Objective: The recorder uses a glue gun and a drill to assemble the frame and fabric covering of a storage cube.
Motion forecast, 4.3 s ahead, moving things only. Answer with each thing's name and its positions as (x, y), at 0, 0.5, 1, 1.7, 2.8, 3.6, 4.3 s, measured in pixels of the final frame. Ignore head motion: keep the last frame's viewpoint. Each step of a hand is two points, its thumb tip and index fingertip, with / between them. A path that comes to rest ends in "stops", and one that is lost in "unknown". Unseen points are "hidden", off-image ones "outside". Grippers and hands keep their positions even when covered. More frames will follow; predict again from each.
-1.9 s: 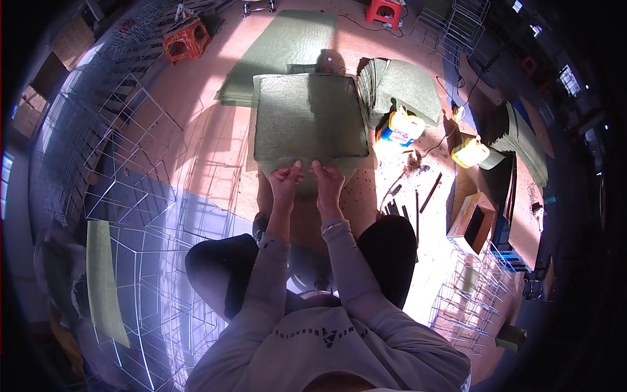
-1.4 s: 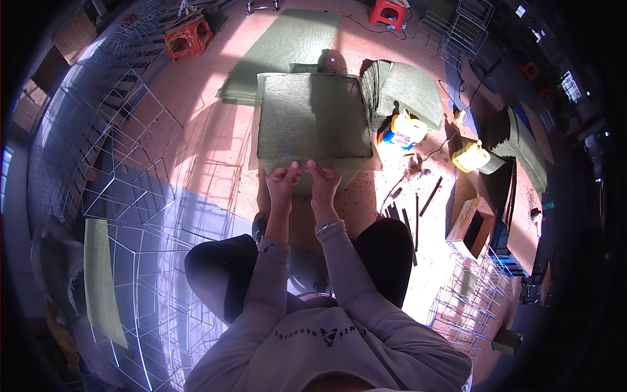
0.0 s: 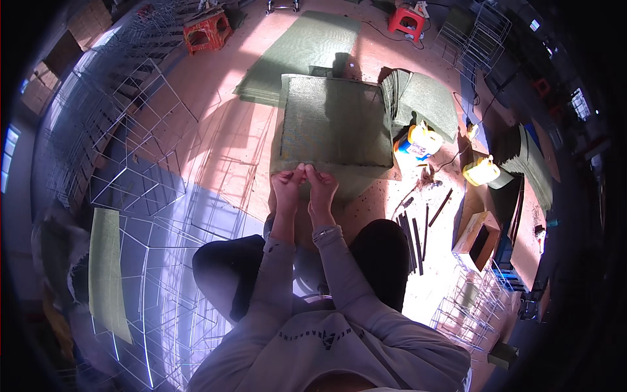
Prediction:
left hand: (301, 166)/(304, 170) (295, 164)/(295, 172) (290, 162)/(295, 168) (277, 157)/(280, 157) (284, 164)/(285, 161) (282, 165)/(285, 162) (325, 181)/(320, 181)
right hand: (309, 166)/(307, 167) (307, 165)/(305, 167) (303, 162)/(302, 164) (298, 160)/(297, 159) (359, 172)/(359, 175) (388, 172)/(385, 173) (415, 158)/(411, 159)

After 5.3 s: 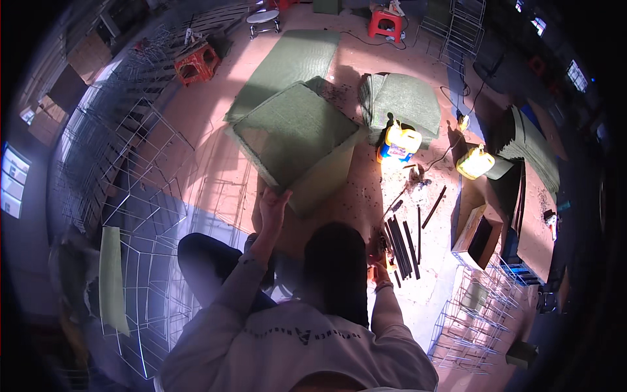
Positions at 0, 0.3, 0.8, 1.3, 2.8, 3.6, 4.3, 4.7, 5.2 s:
orange glue gun: (380, 257) (412, 247) (447, 140) (343, 209) (371, 180) (332, 211) (330, 213) (331, 212) (352, 201)
left hand: (289, 191)/(281, 200) (303, 190)/(294, 195) (304, 188)/(292, 199) (306, 190)/(296, 200) (305, 192)/(296, 199) (304, 191)/(298, 199) (304, 193)/(304, 195) stops
right hand: (375, 263)/(376, 261) (409, 254)/(409, 248) (438, 147)/(436, 143) (345, 217)/(339, 214) (370, 186)/(365, 189) (331, 217)/(332, 215) (330, 219)/(332, 217) (330, 219)/(334, 219) (351, 209)/(346, 211)

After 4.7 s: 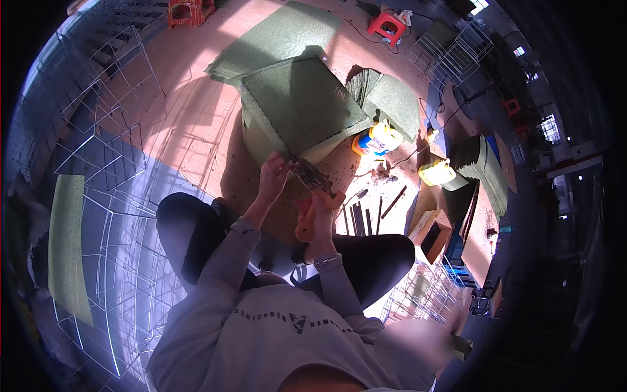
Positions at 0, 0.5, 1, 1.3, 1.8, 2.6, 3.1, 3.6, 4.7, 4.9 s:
orange glue gun: (316, 188) (335, 180) (367, 158) (373, 152) (374, 158) (348, 190) (344, 175) (366, 159) (330, 182) (326, 181)
right hand: (317, 194)/(315, 195) (335, 187)/(326, 189) (367, 159)/(358, 163) (372, 153)/(362, 158) (373, 162)/(364, 164) (346, 192)/(337, 192) (343, 179)/(339, 179) (361, 162)/(358, 164) (330, 188)/(327, 188) (326, 188)/(323, 191)

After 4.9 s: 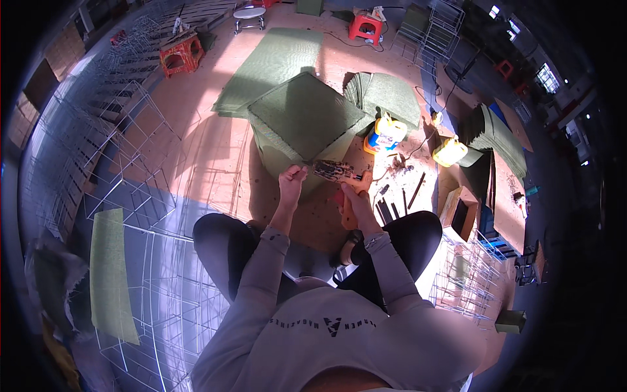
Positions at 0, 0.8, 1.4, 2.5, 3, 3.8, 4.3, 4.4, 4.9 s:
green fabric-covered storage cube: (306, 124) (311, 123) (305, 130) (285, 133) (333, 129) (357, 145) (352, 151) (360, 145) (396, 138)
orange glue gun: (344, 178) (346, 178) (440, 150) (366, 240) stops
left hand: (306, 168)/(304, 178) (310, 167)/(311, 174) (290, 174)/(293, 173) (229, 113)/(237, 112) (284, 96)/(289, 101) (288, 137)/(294, 145) (298, 108)/(304, 111) (313, 95)/(317, 100) (427, 115)/(420, 112)
right hand: (345, 185)/(344, 189) (347, 186)/(345, 189) (446, 157)/(434, 160) (396, 212)/(394, 217) (332, 124)/(342, 116) (411, 134)/(407, 133) (437, 163)/(412, 162) (434, 181)/(406, 175) (465, 144)/(450, 149)

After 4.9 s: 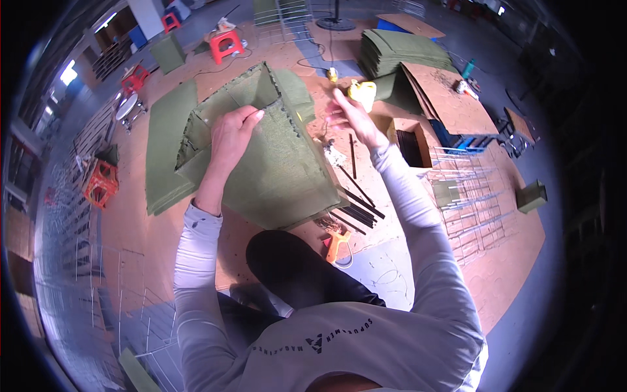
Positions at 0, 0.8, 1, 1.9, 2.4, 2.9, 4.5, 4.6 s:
green fabric-covered storage cube: (263, 152) (482, 246) (495, 271) (506, 317) (506, 317) (505, 323) (488, 378) (488, 378)
left hand: (261, 114)/(257, 115) (222, 139)/(224, 136) (178, 159)/(180, 158) (145, 184)/(152, 181) (181, 208)/(182, 206) (184, 212)/(185, 210) (199, 206)/(200, 203) (197, 208)/(199, 205)
right hand: (337, 96)/(331, 110) (526, 260)/(526, 264) (543, 281)/(544, 285) (563, 296)/(570, 298) (560, 215)/(575, 214) (509, 330)/(502, 335) (544, 338)/(555, 336) (546, 328)/(557, 326)

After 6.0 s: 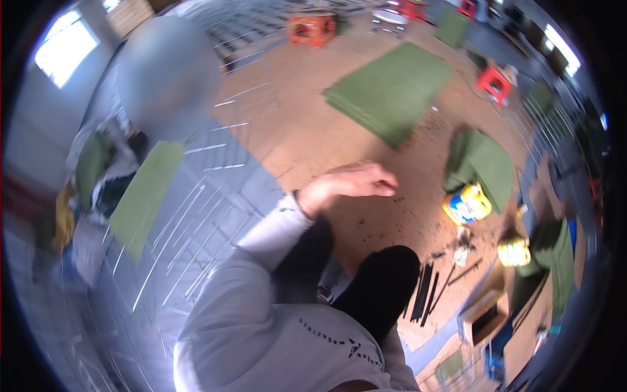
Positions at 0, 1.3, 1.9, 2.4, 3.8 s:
green fabric strip: (145, 196) (80, 260) (108, 309) (174, 300) hidden
bare wire cube frame: (191, 225) (191, 225) (226, 196) (336, 118) (390, 192)
left hand: (388, 192)/(389, 185) (57, 279)/(54, 273) (112, 315)/(109, 310) (182, 337)/(186, 324) (343, 177)/(336, 176)
right hand: (354, 245)/(358, 249) (229, 177)/(225, 149) (180, 148)/(197, 144) (344, 52)/(364, 56) (434, 226)/(434, 234)

